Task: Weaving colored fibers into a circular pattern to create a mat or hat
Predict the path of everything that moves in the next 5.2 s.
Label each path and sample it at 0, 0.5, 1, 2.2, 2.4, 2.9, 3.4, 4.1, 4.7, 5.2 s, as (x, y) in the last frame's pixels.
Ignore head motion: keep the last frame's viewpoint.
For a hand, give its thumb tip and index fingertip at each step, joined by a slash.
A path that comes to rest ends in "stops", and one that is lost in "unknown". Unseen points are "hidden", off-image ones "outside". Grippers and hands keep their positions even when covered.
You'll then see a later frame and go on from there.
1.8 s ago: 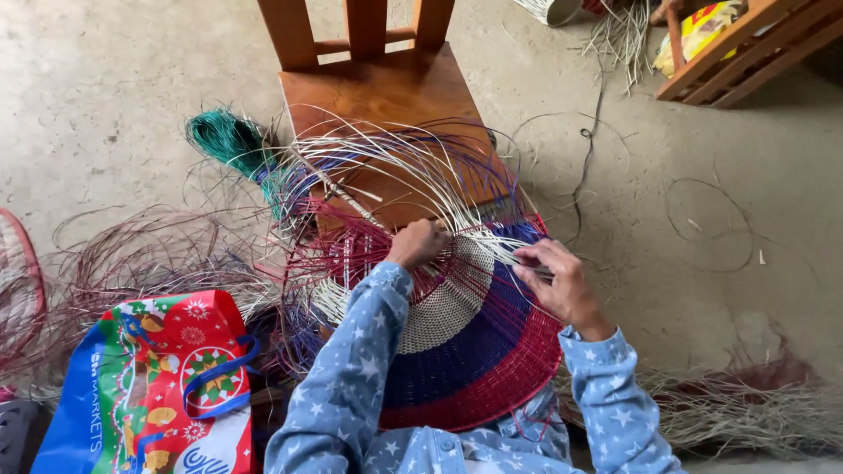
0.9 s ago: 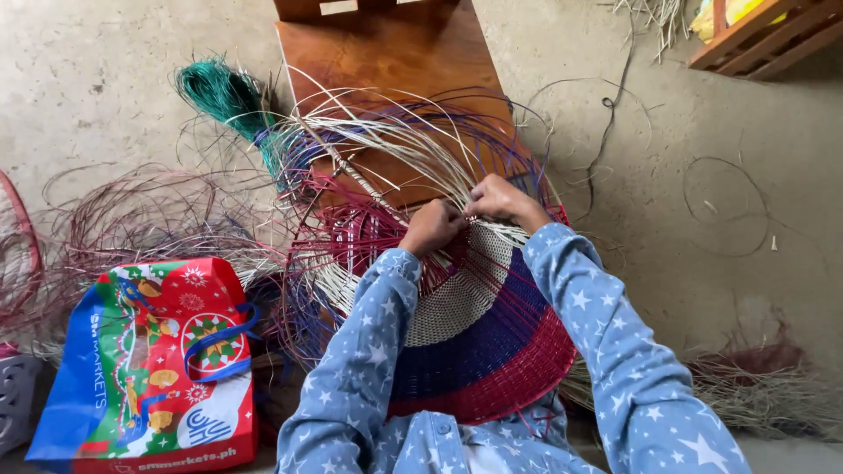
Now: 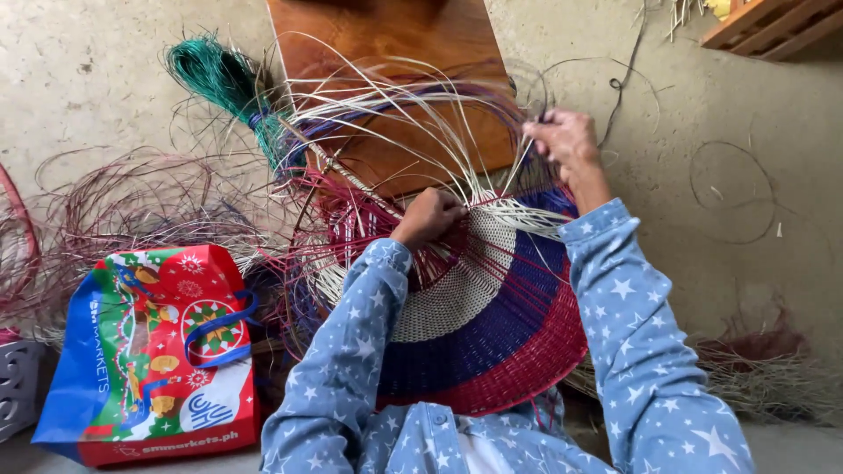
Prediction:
round red, blue and cream woven mat: (456, 303) (448, 305) (449, 302) (440, 304) stops
bunch of cream fiber strands: (485, 191) (481, 197) (454, 176) (474, 174) (476, 167) (475, 175) (467, 156) (464, 179) (466, 169) (469, 169)
left hand: (464, 215)/(463, 216) (460, 219)/(457, 221) (456, 216)/(456, 217) (458, 217)/(459, 215) (460, 218)/(460, 215) (459, 215)/(455, 216) (462, 217)/(457, 216) (466, 198)/(454, 209) (463, 213)/(456, 212) (461, 209)/(455, 213)
right hand: (526, 122)/(535, 124) (522, 136)/(526, 136) (455, 203)/(456, 191) (465, 210)/(462, 208) (457, 203)/(455, 198) (469, 222)/(472, 217) (456, 176)/(447, 174) (440, 232)/(446, 229) (465, 200)/(465, 203) (456, 208)/(466, 208)

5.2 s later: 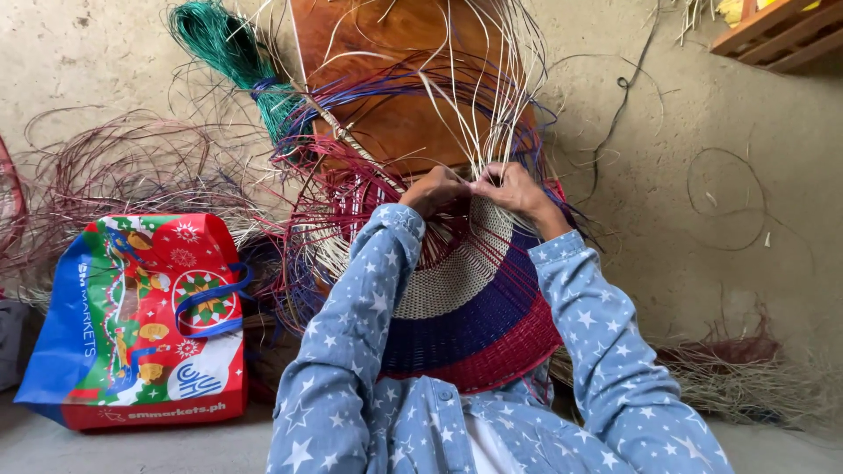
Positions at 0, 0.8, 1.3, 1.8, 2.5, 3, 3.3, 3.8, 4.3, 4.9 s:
bunch of cream fiber strands: (490, 151) (494, 151) (497, 148) (498, 154) (498, 133) (493, 159) (496, 146) (488, 153) (490, 155) (494, 126)
right hand: (473, 189)/(482, 190) (484, 182)/(482, 192) (479, 178)/(485, 178) (474, 203)/(477, 197) (483, 151)/(493, 152) (483, 202)/(494, 203) (478, 171)/(478, 185) (476, 193)/(477, 180) (485, 180)/(505, 181) (482, 128)/(500, 150)

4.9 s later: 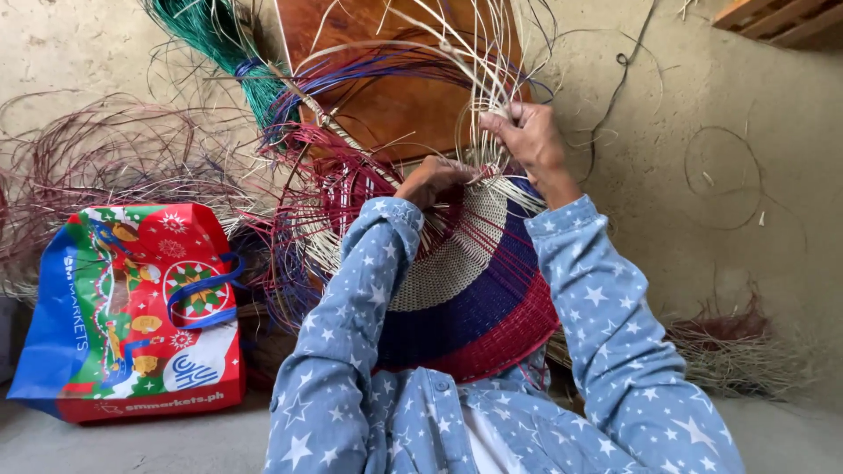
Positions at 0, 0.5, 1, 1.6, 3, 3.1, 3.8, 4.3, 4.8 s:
bunch of cream fiber strands: (491, 112) (486, 131) (487, 149) (494, 128) (491, 151) (503, 138) (490, 145) (503, 145) (521, 148)
left hand: (476, 177)/(473, 174) (476, 177)/(472, 177) (478, 180)/(470, 182) (481, 180)/(476, 179) (486, 184)/(475, 185) (486, 185)/(475, 186) (483, 176)/(472, 182) (468, 156)/(441, 156) (500, 184)/(476, 166)
right hand: (479, 114)/(497, 137) (478, 165)/(483, 158) (487, 190)/(504, 189) (485, 159)/(492, 162) (493, 197)/(513, 201) (493, 172)/(501, 192) (485, 180)/(494, 181) (501, 188)/(501, 178) (501, 183)/(507, 172)

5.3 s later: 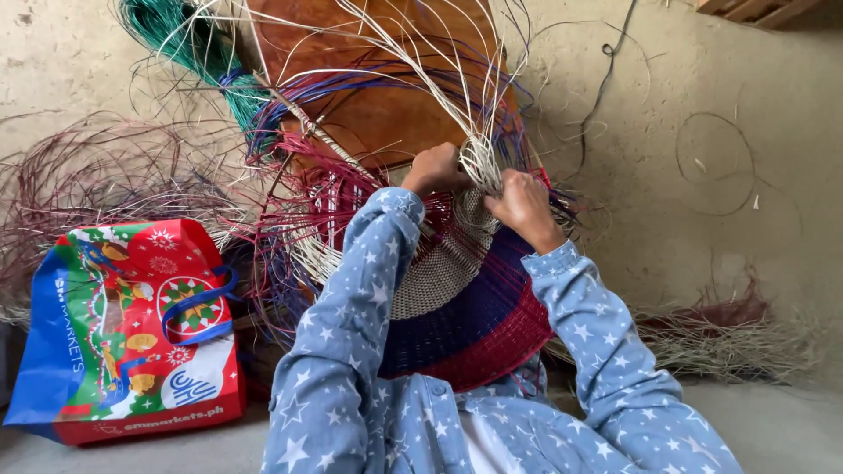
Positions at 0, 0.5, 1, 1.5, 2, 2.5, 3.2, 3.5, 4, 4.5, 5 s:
bunch of cream fiber strands: (481, 158) (479, 139) (489, 145) (489, 127) (486, 143) (489, 144) (484, 146) (484, 139) (481, 144) (481, 123) (484, 143)
right hand: (487, 201)/(503, 194) (469, 172)/(474, 187) (471, 175)/(481, 173) (480, 162)/(491, 144) (487, 185)/(504, 188) (490, 176)/(501, 173) (476, 170)/(488, 173) (476, 171)/(489, 171) (484, 185)/(499, 188) (463, 142)/(478, 169) (476, 173)/(485, 173)

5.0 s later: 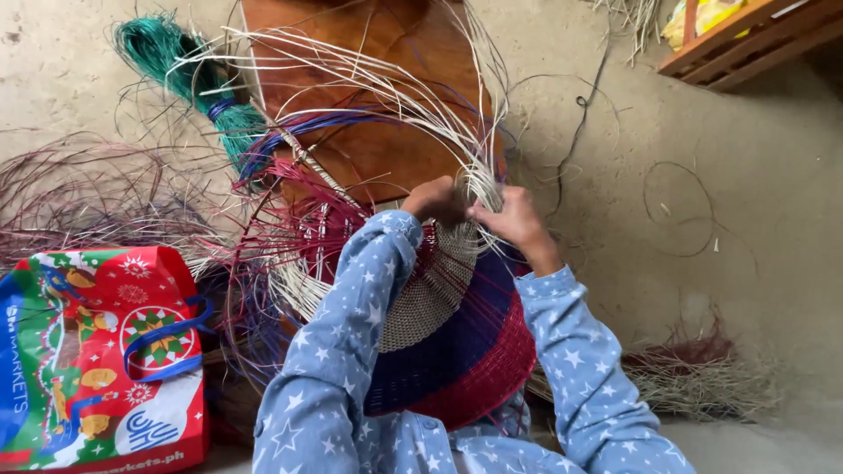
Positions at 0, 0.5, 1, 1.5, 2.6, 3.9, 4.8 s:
right hand: (474, 210)/(482, 210) (471, 213)/(483, 216) (467, 214)/(481, 207) (463, 223)/(471, 221) (471, 228)/(491, 230) (470, 214)/(477, 215) (476, 235)/(488, 231)

